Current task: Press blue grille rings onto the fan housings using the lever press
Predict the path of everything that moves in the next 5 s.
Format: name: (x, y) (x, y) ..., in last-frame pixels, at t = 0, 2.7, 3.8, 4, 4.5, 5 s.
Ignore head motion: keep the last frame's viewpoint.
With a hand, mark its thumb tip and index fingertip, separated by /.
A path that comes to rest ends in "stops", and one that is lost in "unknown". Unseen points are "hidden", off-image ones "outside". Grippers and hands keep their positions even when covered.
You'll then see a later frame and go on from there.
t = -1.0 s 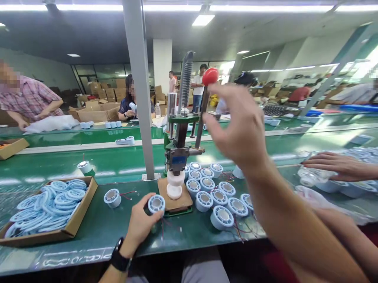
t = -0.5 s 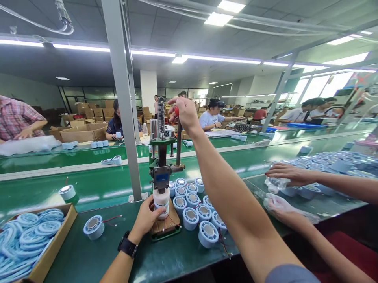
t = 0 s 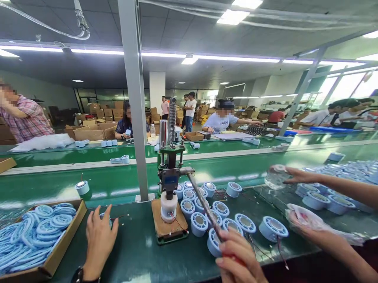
blue round fan housing: (104, 220) (138, 238) (154, 254) stops
blue grille ring: hidden hidden (127, 247) (126, 247) (153, 251) (155, 250)

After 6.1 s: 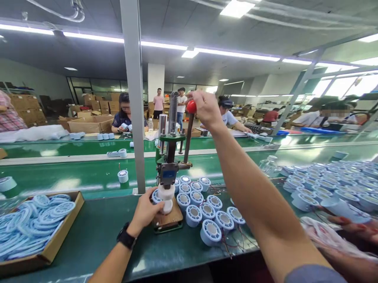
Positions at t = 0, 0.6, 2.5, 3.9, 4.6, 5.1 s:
press lever with red knob: (190, 131) (190, 129) (184, 140) stops
blue round fan housing: (158, 197) (254, 210) stops
blue round fan housing: (123, 176) (123, 176) (123, 176) (123, 176) (144, 242) (148, 242)
left hand: (163, 201)/(162, 188) (146, 191)/(147, 182) (75, 211)/(75, 208) (111, 242)/(107, 221) (116, 243)/(107, 220) (112, 240)/(101, 219)
right hand: (195, 91)/(190, 91) (195, 97)/(185, 102) (187, 159)/(197, 141) unknown

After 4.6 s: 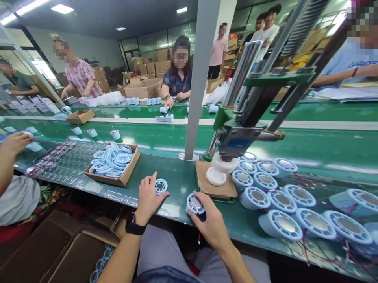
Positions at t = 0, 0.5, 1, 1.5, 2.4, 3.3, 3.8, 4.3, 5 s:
press lever with red knob: (307, 75) (307, 75) (307, 75) (307, 75) (307, 75) outside outside (321, 63) (321, 63)
blue round fan housing: (196, 204) (196, 202) (195, 202) (195, 203) (194, 203) (218, 173) (218, 173) (220, 171) outside
blue grille ring: (160, 186) (157, 180) (173, 198) (195, 200) (194, 200) hidden hidden hidden outside
blue grille ring: hidden (159, 185) (159, 188) (159, 188) (159, 188) (159, 188) (175, 184) (185, 196) (183, 197)
left hand: (164, 191)/(157, 173) (162, 188)/(153, 171) (175, 206)/(176, 186) (196, 209)/(197, 184) (197, 207)/(193, 190) (193, 179)/(188, 163) (176, 184)/(174, 174) (183, 190)/(182, 185) (178, 189)/(184, 185)
right hand: (192, 209)/(192, 194) (192, 209)/(194, 193) (191, 209)/(195, 191) (198, 212)/(199, 186) (202, 212)/(197, 188) unknown

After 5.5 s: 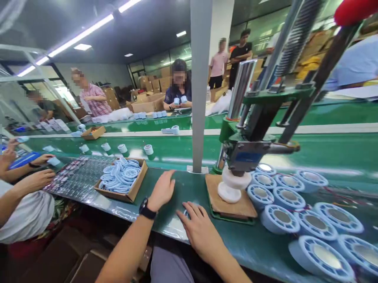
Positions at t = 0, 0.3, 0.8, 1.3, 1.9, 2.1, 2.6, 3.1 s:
blue round fan housing: (148, 149) (156, 153) (170, 160) (192, 197) (206, 225) (206, 225) (209, 226) (199, 203)
blue grille ring: (187, 213) (193, 215) (191, 214) (186, 211) (181, 209) (197, 218) (206, 225) (196, 200)
left hand: (174, 179)/(178, 170) (162, 151)/(160, 145) (173, 161)/(166, 157) (185, 212)/(186, 208) (184, 217)/(179, 198) (196, 226)/(194, 199) (203, 236)/(207, 207) (203, 209)/(199, 191)
right hand: (187, 221)/(177, 211) (194, 220)/(185, 209) (190, 218)/(187, 195) (190, 208)/(186, 189) (205, 235)/(203, 214) (206, 233)/(206, 211) (209, 234)/(210, 209) (242, 217)/(247, 189)

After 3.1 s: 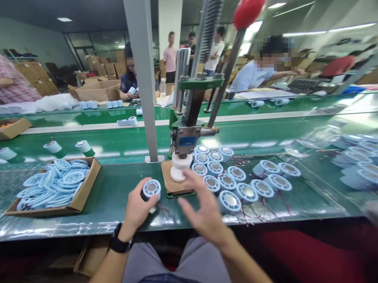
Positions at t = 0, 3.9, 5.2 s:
blue round fan housing: (83, 146) (121, 152) (156, 203)
left hand: (157, 194)/(154, 179) (124, 157)/(119, 154) (131, 202)/(142, 192)
right hand: (183, 192)/(185, 168) (183, 214)/(178, 208) (155, 210)/(148, 199)

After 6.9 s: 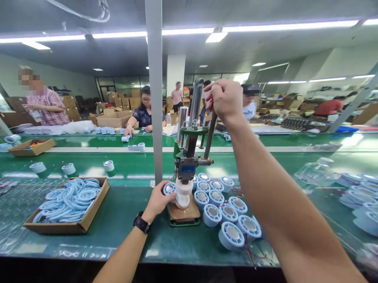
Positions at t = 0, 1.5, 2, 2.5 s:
blue round fan housing: (169, 190) (182, 198) stops
blue round fan housing: (109, 165) (109, 165) (126, 163) (142, 209)
left hand: (176, 194)/(173, 183) (139, 176)/(136, 164) (133, 164)/(131, 161) (143, 223)/(153, 206)

